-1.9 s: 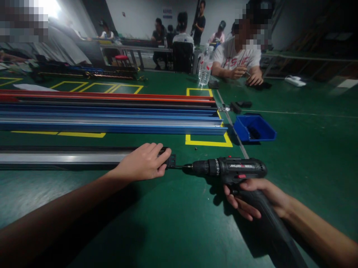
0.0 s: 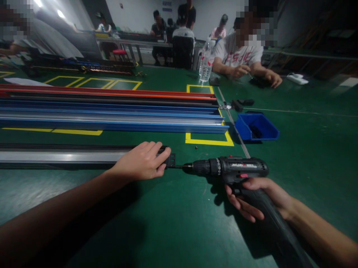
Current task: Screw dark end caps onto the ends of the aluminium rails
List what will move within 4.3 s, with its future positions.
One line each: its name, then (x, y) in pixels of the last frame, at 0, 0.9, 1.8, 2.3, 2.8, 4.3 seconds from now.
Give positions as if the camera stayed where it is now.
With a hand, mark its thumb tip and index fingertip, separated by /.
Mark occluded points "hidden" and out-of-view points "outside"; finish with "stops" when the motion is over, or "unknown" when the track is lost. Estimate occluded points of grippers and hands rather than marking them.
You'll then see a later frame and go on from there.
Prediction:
right hand: (243, 183)/(229, 193) (243, 182)/(229, 193) (243, 182)/(230, 193) (244, 182)/(229, 192) (243, 184)/(232, 195) (244, 189)/(235, 199)

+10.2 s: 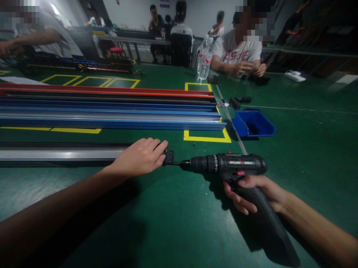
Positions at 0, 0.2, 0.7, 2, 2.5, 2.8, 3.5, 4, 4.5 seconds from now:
right hand: (242, 183)/(229, 190) (242, 183)/(230, 191) (243, 185)/(230, 192) (240, 178)/(228, 187) stops

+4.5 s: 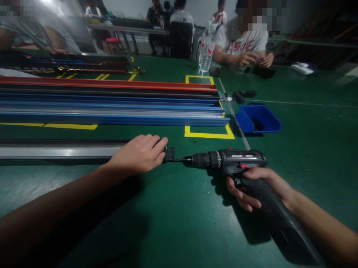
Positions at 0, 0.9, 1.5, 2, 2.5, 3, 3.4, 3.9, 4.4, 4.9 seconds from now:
right hand: (244, 173)/(232, 185) (246, 179)/(234, 189) (247, 181)/(236, 191) (247, 181)/(236, 191) (247, 183)/(235, 192) (247, 181)/(233, 190) (246, 180)/(233, 189) (245, 178)/(232, 187) stops

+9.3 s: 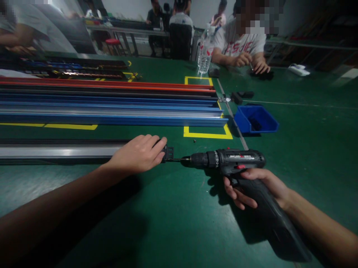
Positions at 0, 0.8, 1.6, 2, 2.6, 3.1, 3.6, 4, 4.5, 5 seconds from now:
black cordless drill: (240, 167) (241, 170) (242, 172) (242, 172) (241, 172) (240, 172) (240, 172) (239, 171) (270, 163) (282, 159)
small black screw: (195, 141) (195, 141) (195, 141) (195, 141) (195, 141) (195, 141) (195, 141) (195, 141) (195, 141) (186, 143)
left hand: (162, 152)/(165, 140) (161, 151)/(165, 141) (161, 151)/(165, 141) (162, 152)/(166, 141) (162, 152)/(166, 140) (160, 146)/(164, 135) (160, 148)/(163, 140) (161, 147)/(165, 140) (188, 138)/(187, 139) (195, 142)/(195, 145)
right hand: (242, 173)/(227, 185) (242, 179)/(231, 189) (243, 182)/(232, 191) (243, 182)/(233, 191) (243, 182)/(230, 190) (241, 182)/(229, 190) (240, 182)/(230, 191) (242, 181)/(227, 190) (272, 178)/(247, 178) (287, 176)/(265, 173)

